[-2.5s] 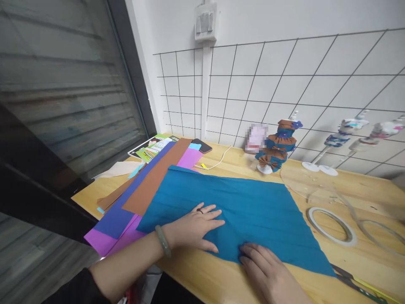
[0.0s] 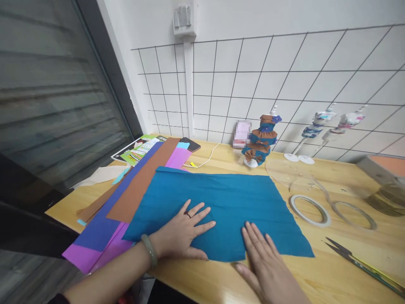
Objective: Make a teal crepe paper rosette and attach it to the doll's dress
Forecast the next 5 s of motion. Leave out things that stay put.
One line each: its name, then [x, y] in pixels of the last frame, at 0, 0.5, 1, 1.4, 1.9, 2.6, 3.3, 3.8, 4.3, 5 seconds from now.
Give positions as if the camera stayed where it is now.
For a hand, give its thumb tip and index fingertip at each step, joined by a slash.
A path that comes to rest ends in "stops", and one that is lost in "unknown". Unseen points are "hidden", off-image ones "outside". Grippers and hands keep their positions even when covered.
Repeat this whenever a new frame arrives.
teal crepe paper sheet: [216, 211] [218, 213] [221, 213] [220, 213] [218, 213] [215, 211] [215, 209] [216, 209] [216, 206] [216, 202]
left hand: [206, 261]/[217, 224] [207, 262]/[217, 225] [179, 242]/[188, 214] [161, 241]/[170, 213] [170, 274]/[182, 236] [165, 257]/[179, 235] [143, 248]/[156, 231] [137, 242]/[153, 227] [142, 241]/[156, 227] [150, 213]/[151, 213]
right hand: [237, 265]/[240, 231] [253, 261]/[259, 229] [239, 262]/[245, 229] [240, 263]/[245, 229] [253, 269]/[243, 247] [294, 270]/[277, 248] [312, 261]/[297, 248] [317, 262]/[304, 250] [313, 251]/[306, 245] [302, 234]/[298, 236]

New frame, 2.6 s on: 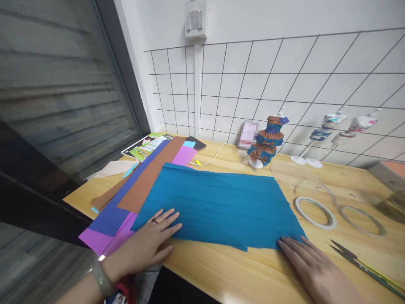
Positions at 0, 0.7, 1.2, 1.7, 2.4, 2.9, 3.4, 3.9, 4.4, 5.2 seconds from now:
teal crepe paper sheet: [218, 207] [218, 205] [219, 205] [219, 202] [220, 199] [223, 200] [223, 200] [222, 200] stops
left hand: [170, 246]/[184, 226] [150, 236]/[162, 222] [144, 230]/[159, 218] [150, 230]/[162, 218] [157, 204]/[157, 205] [157, 203]/[154, 184] [153, 202]/[150, 186] [152, 207]/[162, 194] [183, 239]/[186, 220] [185, 256]/[189, 225]
right hand: [295, 267]/[278, 245] [314, 261]/[299, 247] [319, 261]/[307, 250] [315, 250]/[308, 245] [305, 234]/[301, 236] [304, 238]/[301, 236] [304, 240]/[300, 234] [303, 240]/[299, 233] [302, 242]/[298, 233] [232, 222]/[229, 209]

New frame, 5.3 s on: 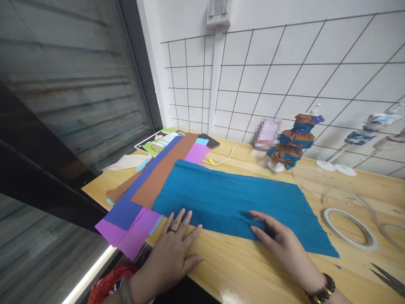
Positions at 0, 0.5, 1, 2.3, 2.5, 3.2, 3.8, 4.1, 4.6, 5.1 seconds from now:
teal crepe paper sheet: [236, 204] [238, 205] [238, 206] [239, 208] [240, 208] [242, 210] [241, 209] [240, 211] stops
left hand: [198, 259]/[202, 226] [199, 257]/[201, 224] [200, 247]/[198, 226] [201, 219]/[203, 220] [202, 220]/[203, 221] [199, 215]/[202, 210] [174, 209]/[168, 208] [169, 207]/[167, 203] [162, 205]/[164, 190] [163, 207]/[164, 190]
right hand: [252, 227]/[248, 213] [255, 229]/[247, 219] [253, 230]/[248, 220] [241, 249]/[229, 233] [230, 257]/[218, 237] [229, 260]/[219, 236] [229, 260]/[220, 235] [229, 260]/[220, 236] [232, 260]/[221, 241] [240, 253]/[232, 246]

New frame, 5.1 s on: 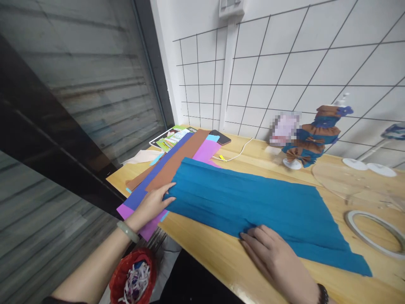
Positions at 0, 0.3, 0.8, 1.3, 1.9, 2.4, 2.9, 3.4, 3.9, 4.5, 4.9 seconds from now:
left hand: [175, 198]/[176, 183] [175, 198]/[177, 184] [176, 199]/[177, 185] [176, 199]/[177, 186] [176, 198]/[176, 184] [172, 195]/[167, 177] [167, 193]/[168, 176] [231, 258]/[232, 226] [213, 238]/[208, 210] [221, 243]/[221, 226] [221, 242]/[220, 226]
right hand: [248, 244]/[240, 238] [254, 231]/[256, 221] [248, 225]/[246, 217] [254, 223]/[252, 220] [256, 231]/[252, 216] [262, 232]/[252, 217] [269, 235]/[254, 217] [266, 235]/[253, 217] [268, 235]/[254, 219] [268, 235]/[255, 219] [272, 235]/[255, 218]

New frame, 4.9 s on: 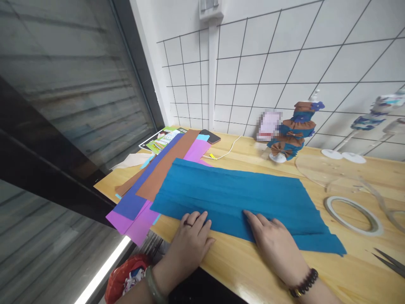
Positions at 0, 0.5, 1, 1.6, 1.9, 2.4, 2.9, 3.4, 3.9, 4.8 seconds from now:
teal crepe paper sheet: [236, 203] [236, 202] [230, 202] [226, 199] [225, 199] [229, 199] [225, 198] [223, 199] [228, 199] [231, 200]
right hand: [261, 227]/[245, 212] [262, 225]/[250, 213] [317, 254]/[309, 238] [326, 255]/[317, 239] [330, 256]/[321, 241] [233, 258]/[228, 232] [257, 274]/[256, 239] [321, 289]/[327, 256] [209, 253]/[207, 224] [244, 257]/[253, 224]

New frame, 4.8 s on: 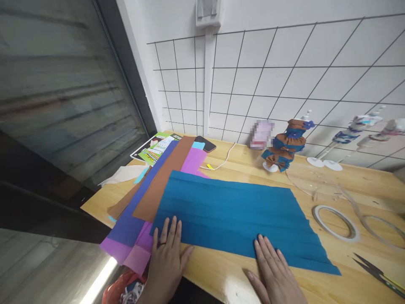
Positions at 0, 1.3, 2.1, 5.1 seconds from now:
left hand: [189, 246]/[181, 222] [188, 246]/[180, 222] [189, 246]/[182, 222] [205, 255]/[207, 229]
right hand: [248, 275]/[256, 243] [322, 251]/[320, 240] [326, 253]/[320, 245] unknown

